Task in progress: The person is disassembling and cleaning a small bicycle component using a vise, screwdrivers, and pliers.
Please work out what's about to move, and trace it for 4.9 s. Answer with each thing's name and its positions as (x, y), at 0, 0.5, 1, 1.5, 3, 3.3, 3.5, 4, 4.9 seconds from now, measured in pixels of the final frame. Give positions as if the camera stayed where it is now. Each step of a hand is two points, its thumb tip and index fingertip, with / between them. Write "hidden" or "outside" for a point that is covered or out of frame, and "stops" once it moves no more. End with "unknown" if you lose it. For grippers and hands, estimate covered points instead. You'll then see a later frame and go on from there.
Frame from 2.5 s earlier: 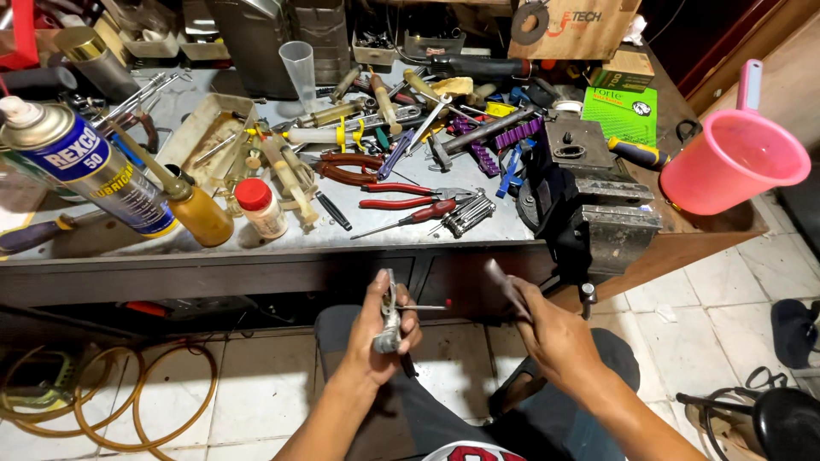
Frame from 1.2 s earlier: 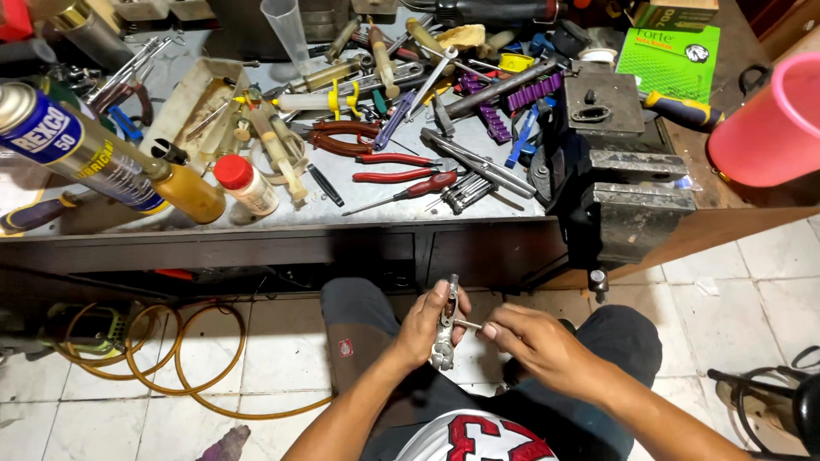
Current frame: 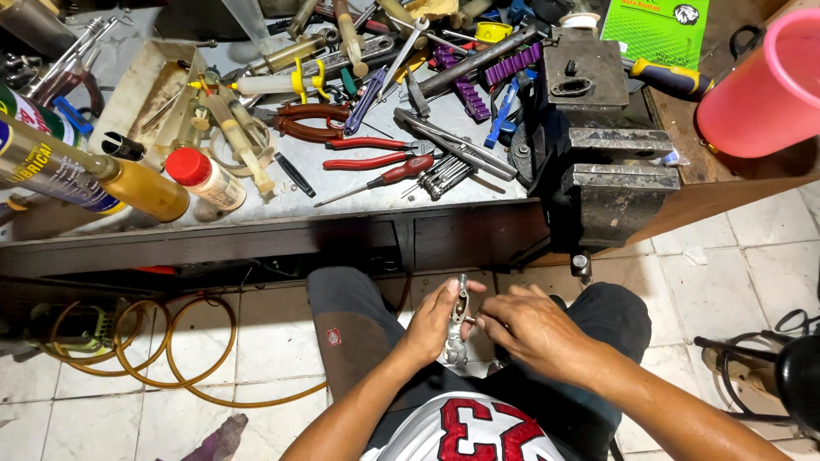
silver metal bicycle component: (457, 323) (459, 323) (458, 324) (449, 324) (450, 310) (451, 309) (451, 309) (487, 308) (484, 323)
thin metal rod with red end: (471, 320) (473, 318) (486, 319) (500, 320) (556, 42) (559, 44) (573, 40) (591, 49) (591, 49)
left hand: (454, 280)/(484, 290) (455, 283)/(484, 290) (451, 283)/(486, 293) (454, 284)/(500, 297) (444, 288)/(483, 304) (446, 288)/(484, 303) (446, 284)/(485, 302) (502, 277)/(525, 269) (494, 336)/(497, 319)
right hand: (481, 324)/(497, 334) (479, 322)/(485, 319) (475, 324)/(477, 327) (503, 330)/(499, 326) (574, 57)/(570, 44) (580, 64)/(576, 45) (598, 48)/(595, 27) (558, 306)/(542, 278) (515, 340)/(510, 322)

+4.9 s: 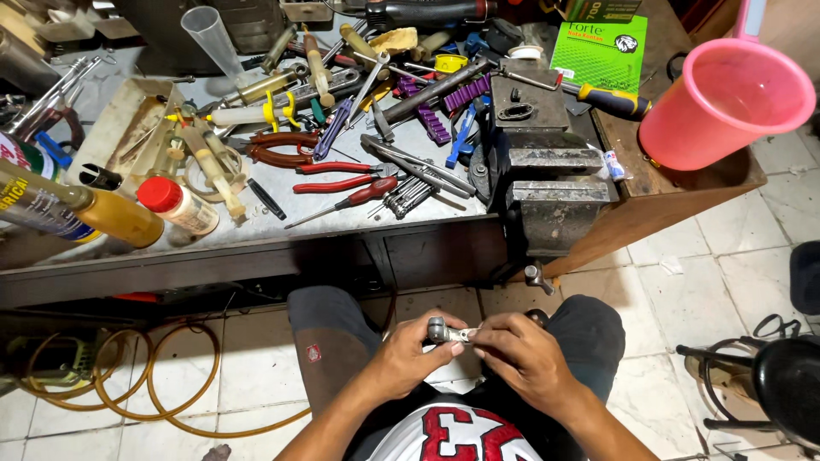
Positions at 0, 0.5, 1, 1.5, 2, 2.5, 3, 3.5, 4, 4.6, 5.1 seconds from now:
left hand: (460, 345)/(464, 329) (463, 346)/(466, 328) (452, 333)/(450, 315) (453, 345)/(450, 332) (454, 340)/(453, 322) (450, 337)/(447, 320) (447, 335)/(448, 315) (443, 345)/(451, 310) (470, 365)/(449, 306) (459, 348)/(438, 295) (458, 342)/(441, 295)
right hand: (480, 349)/(475, 331) (478, 340)/(483, 329) (479, 330)/(475, 307) (480, 323)/(473, 323) (468, 333)/(464, 310) (467, 334)/(455, 324) (474, 331)/(475, 299) (478, 325)/(474, 303) (445, 325)/(431, 323) (437, 334)/(425, 322) (439, 331)/(425, 321)

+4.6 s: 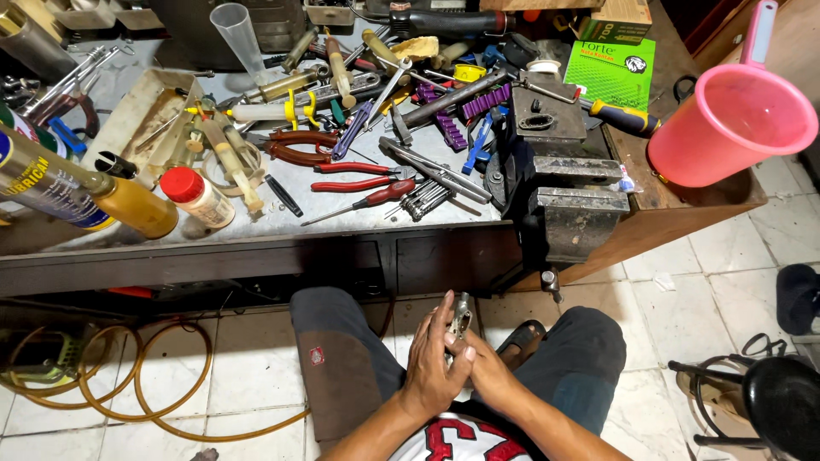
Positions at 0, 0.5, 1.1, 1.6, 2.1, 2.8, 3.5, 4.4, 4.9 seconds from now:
silver metal bicycle component: (459, 323) (459, 321) (459, 320) (508, 355) (808, 89) (811, 60) (809, 52) (736, 106) (691, 125)
left hand: (469, 348)/(448, 296) (469, 343)/(450, 297) (464, 337)/(453, 291) (502, 344)/(483, 305) (548, 171)/(557, 154) (739, 68)/(727, 81) (795, 61)/(750, 79) (789, 142)/(754, 128) (754, 139)/(737, 130)
right hand: (445, 335)/(432, 324) (447, 332)/(432, 323) (449, 336)/(438, 331) (500, 393)/(508, 343) outside outside outside (763, 126)/(755, 119) (723, 137)/(700, 141)

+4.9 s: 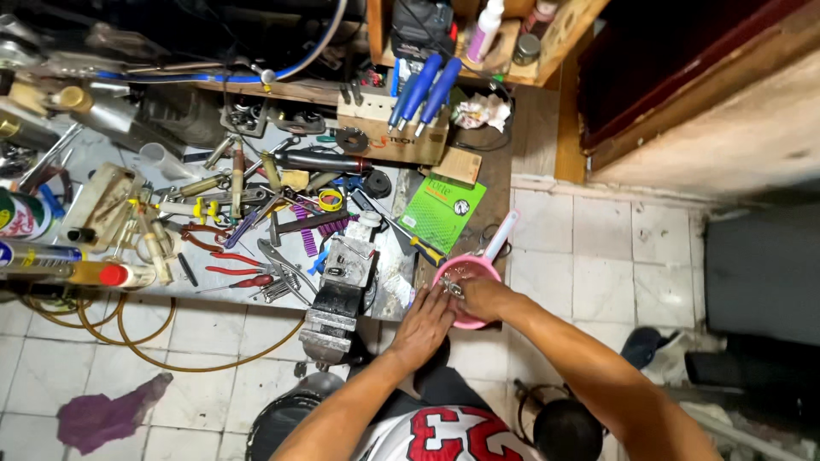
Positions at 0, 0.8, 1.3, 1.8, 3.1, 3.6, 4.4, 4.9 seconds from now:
silver metal bicycle component: (452, 287) (461, 282) (462, 294) (473, 303) hidden hidden hidden hidden
small black brush: hidden hidden hidden (504, 302) (488, 292) (488, 287) stops
left hand: (451, 325)/(451, 312) (489, 325)/(473, 312) (474, 307)/(463, 296) (474, 306)/(476, 308) (476, 300)/(462, 298) (470, 301)/(460, 296) stops
right hand: (457, 306)/(461, 295) (458, 299)/(463, 290) (468, 308)/(463, 293) (511, 309)/(511, 301) (500, 291)/(503, 282) (508, 283)/(509, 281) (499, 278)/(502, 270) (508, 278)/(504, 276)

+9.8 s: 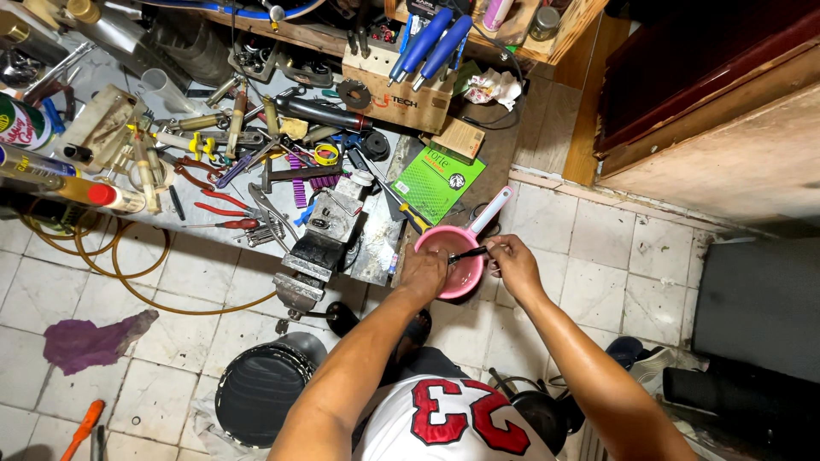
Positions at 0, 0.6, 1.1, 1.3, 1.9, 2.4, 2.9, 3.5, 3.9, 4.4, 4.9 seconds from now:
small black brush: (469, 252) (466, 253) (467, 256) (466, 254) (462, 258) (471, 262) (469, 289) (479, 305) (474, 310) (472, 323) (468, 314)
left hand: (453, 267)/(442, 263) (454, 267)/(442, 263) (454, 267)/(444, 261) (453, 268)/(442, 262) (453, 268)/(444, 263) (456, 273)/(443, 264) (456, 295)/(447, 283) (465, 268)/(446, 251) (474, 277)/(459, 250) stops
right hand: (490, 246)/(490, 243) (485, 255)/(487, 250) (485, 250)/(484, 248) (484, 250)/(489, 244) (478, 261)/(479, 256) (493, 252)/(497, 244) (476, 297)/(475, 288) (483, 309)/(480, 294) (471, 290)/(468, 296) (461, 303)/(464, 304) (463, 302)/(466, 306)

